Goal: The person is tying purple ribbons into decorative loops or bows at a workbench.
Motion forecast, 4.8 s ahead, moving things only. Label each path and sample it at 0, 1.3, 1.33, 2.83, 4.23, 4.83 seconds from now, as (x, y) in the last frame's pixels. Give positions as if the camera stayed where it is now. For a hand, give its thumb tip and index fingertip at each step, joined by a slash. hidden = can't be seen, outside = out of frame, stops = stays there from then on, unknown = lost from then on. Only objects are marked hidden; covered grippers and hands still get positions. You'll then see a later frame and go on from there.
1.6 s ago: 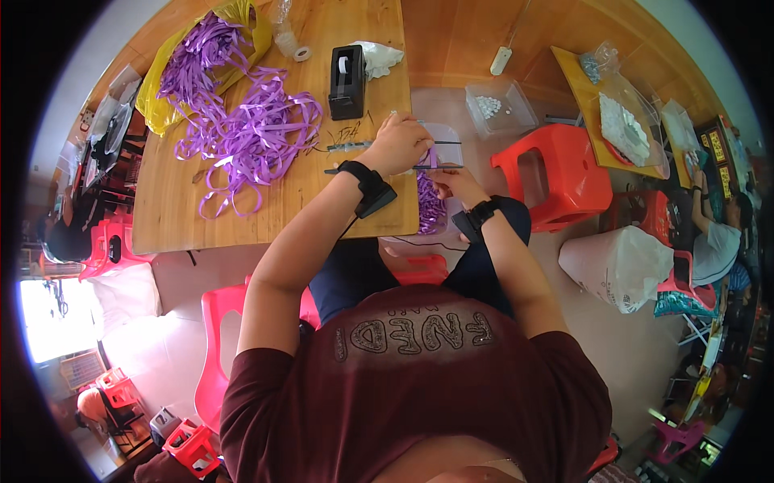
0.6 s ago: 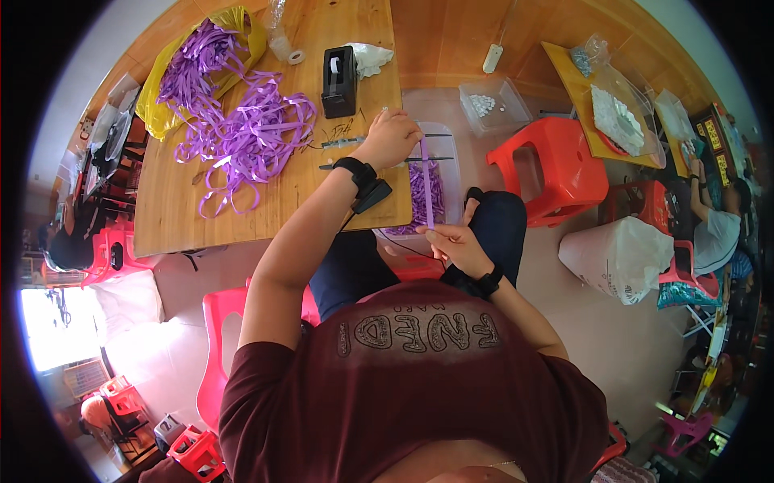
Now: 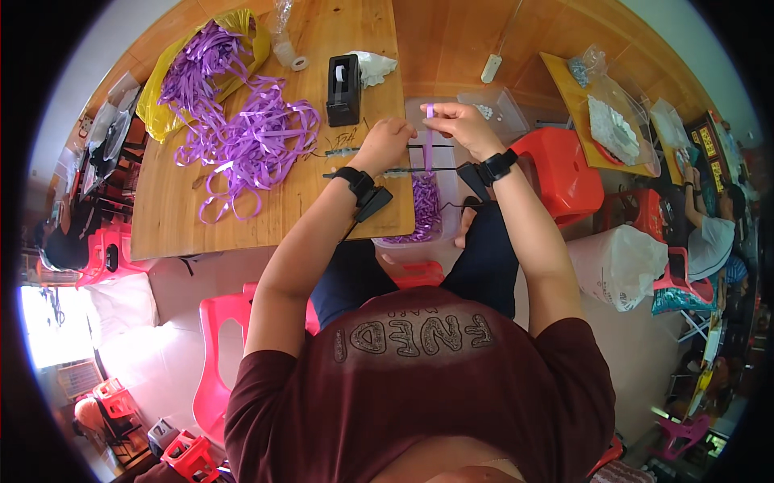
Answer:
purple satin ribbon: (428, 139) (425, 157) (424, 158) (422, 165) hidden (427, 161)
small piece of clear tape: hidden hidden hidden hidden (349, 114) (427, 149)
left hand: (409, 131)/(412, 138) (421, 146)/(419, 145) (420, 146)/(420, 145) (427, 162)/(422, 180) (429, 175)/(431, 185) (431, 173)/(429, 182)
right hand: (428, 122)/(422, 110) (426, 174)/(418, 174) (425, 174)/(417, 175) (440, 169)/(430, 174) (348, 116)/(354, 123) (431, 152)/(438, 151)

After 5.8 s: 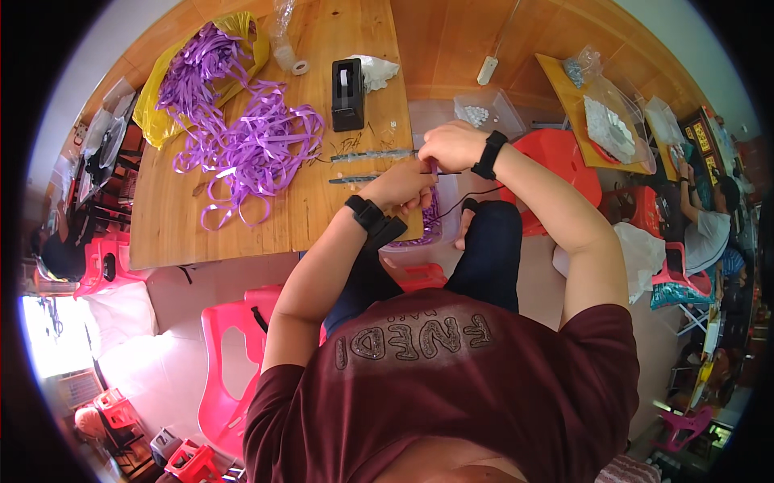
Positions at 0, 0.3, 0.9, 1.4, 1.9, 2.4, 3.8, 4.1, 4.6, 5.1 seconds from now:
purple satin ribbon: hidden hidden hidden hidden hidden hidden (343, 186) (362, 179) (331, 130) (331, 137)
loose curled purple ribbon: hidden hidden hidden hidden hidden hidden (345, 150) (321, 177) (342, 164) (342, 164)
left hand: (435, 179)/(436, 184) (434, 179)/(436, 184) (432, 179)/(432, 187) (432, 179)/(431, 187) (431, 179)/(434, 184) (430, 180)/(432, 182) (325, 200)/(319, 187) (242, 158)/(250, 158) (309, 116)/(316, 117) (213, 171)/(257, 156)
right hand: (441, 162)/(431, 163) (448, 152)/(433, 149) (438, 164)/(424, 166) (440, 154)/(425, 160) (429, 156)/(422, 167) (442, 153)/(425, 156) (384, 188)/(374, 182) (421, 142)/(407, 134) (311, 162)/(320, 124) (421, 140)/(412, 148)

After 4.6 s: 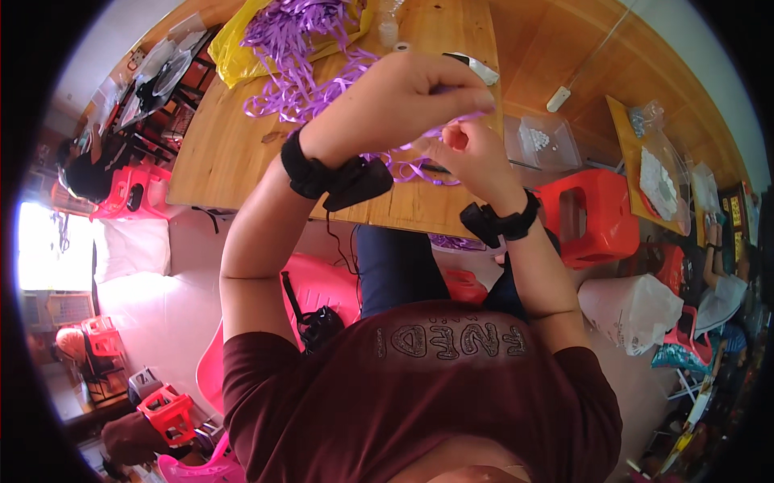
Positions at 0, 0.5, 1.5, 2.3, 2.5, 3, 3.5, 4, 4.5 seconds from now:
purple satin ribbon: (466, 118) (470, 125) (544, 222) (571, 252) (588, 244) (586, 217) (536, 226) (537, 205) (529, 172)
left hand: (476, 99)/(470, 102) (411, 108)/(442, 115) (552, 198)/(549, 187) (573, 197)/(570, 220) (558, 223)/(558, 232) (533, 208)/(531, 220) (533, 225)/(530, 222) (530, 247)/(537, 232) (523, 191)/(526, 182)
right hand: (427, 141)/(439, 108) (525, 153)/(512, 157) (540, 259)/(540, 250) (562, 248)/(554, 243) (594, 226)/(580, 224) (607, 235)/(607, 208) (542, 235)/(531, 223) (549, 191)/(544, 183) (529, 164)/(521, 156)

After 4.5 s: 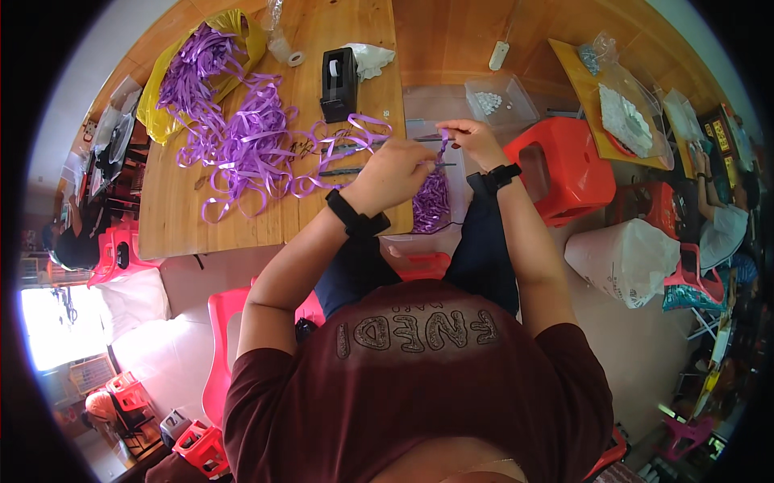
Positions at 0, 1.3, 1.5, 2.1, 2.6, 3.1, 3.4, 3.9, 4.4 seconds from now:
purple satin ribbon: (443, 145) (425, 202) (423, 201) (425, 200) (432, 201) (429, 198) (427, 190) (428, 207) (430, 219)
left hand: (429, 169)/(434, 158) (423, 244)/(419, 235) (436, 261)/(434, 254) (427, 253)/(417, 253) (419, 252)/(423, 245) (432, 248)/(429, 250) (435, 256)/(429, 259) (434, 278)/(431, 279) (438, 302)/(434, 306)
right hand: (448, 135)/(439, 128) (422, 260)/(426, 264) (424, 263)/(424, 266) (424, 261)/(425, 264) (429, 264)/(435, 267) (432, 266)/(433, 268) (423, 214)/(428, 211) (425, 178)/(418, 174) (424, 171)/(425, 181)

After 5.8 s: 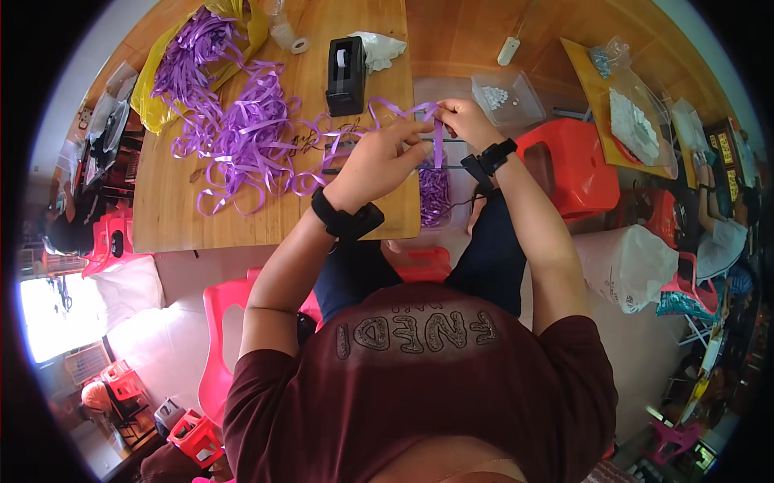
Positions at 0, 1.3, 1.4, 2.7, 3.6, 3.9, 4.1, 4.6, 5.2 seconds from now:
purple satin ribbon: (437, 140) (435, 159) (436, 159) (438, 154) (440, 183) (443, 149) (439, 135) (435, 138) (435, 153)
left hand: (424, 149)/(426, 128) (432, 140)/(431, 140) (432, 140)/(431, 139) (433, 140)/(431, 137) (430, 139)/(426, 138) (421, 122)/(423, 122) (414, 117)/(417, 119) (418, 123)/(419, 121) (430, 141)/(433, 138)
right hand: (435, 112)/(432, 115) (437, 170)/(436, 181) (437, 174)/(436, 185) (415, 173)/(418, 181) (448, 239)/(432, 232) (451, 134)/(444, 122) (438, 112)/(432, 102) (432, 120)/(424, 112) (448, 147)/(441, 131)

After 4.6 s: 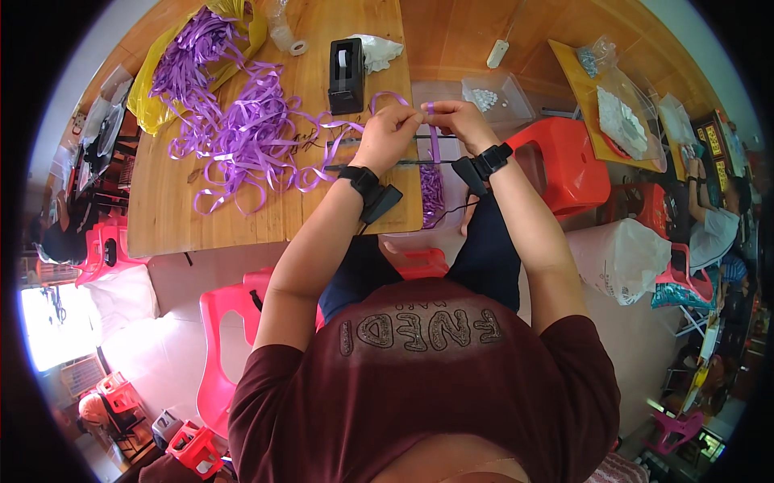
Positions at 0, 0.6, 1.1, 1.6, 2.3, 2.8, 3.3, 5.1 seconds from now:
purple satin ribbon: (433, 135) (433, 150) stops
small piece of clear tape: hidden hidden hidden hidden (345, 67) (347, 94) (419, 125) hidden
left hand: (417, 120)/(418, 118) (429, 138)/(430, 135) (426, 134)/(428, 130) (432, 158)/(432, 174) (436, 174)/(441, 181) (437, 172)/(436, 187) (438, 171)/(434, 182) (434, 173)/(434, 176)
right hand: (429, 118)/(421, 110) (445, 144)/(437, 129) (432, 163)/(425, 168) (437, 166)/(432, 180) (345, 71)/(353, 77) (350, 97)/(353, 105) (416, 119)/(419, 122) (441, 141)/(443, 126)

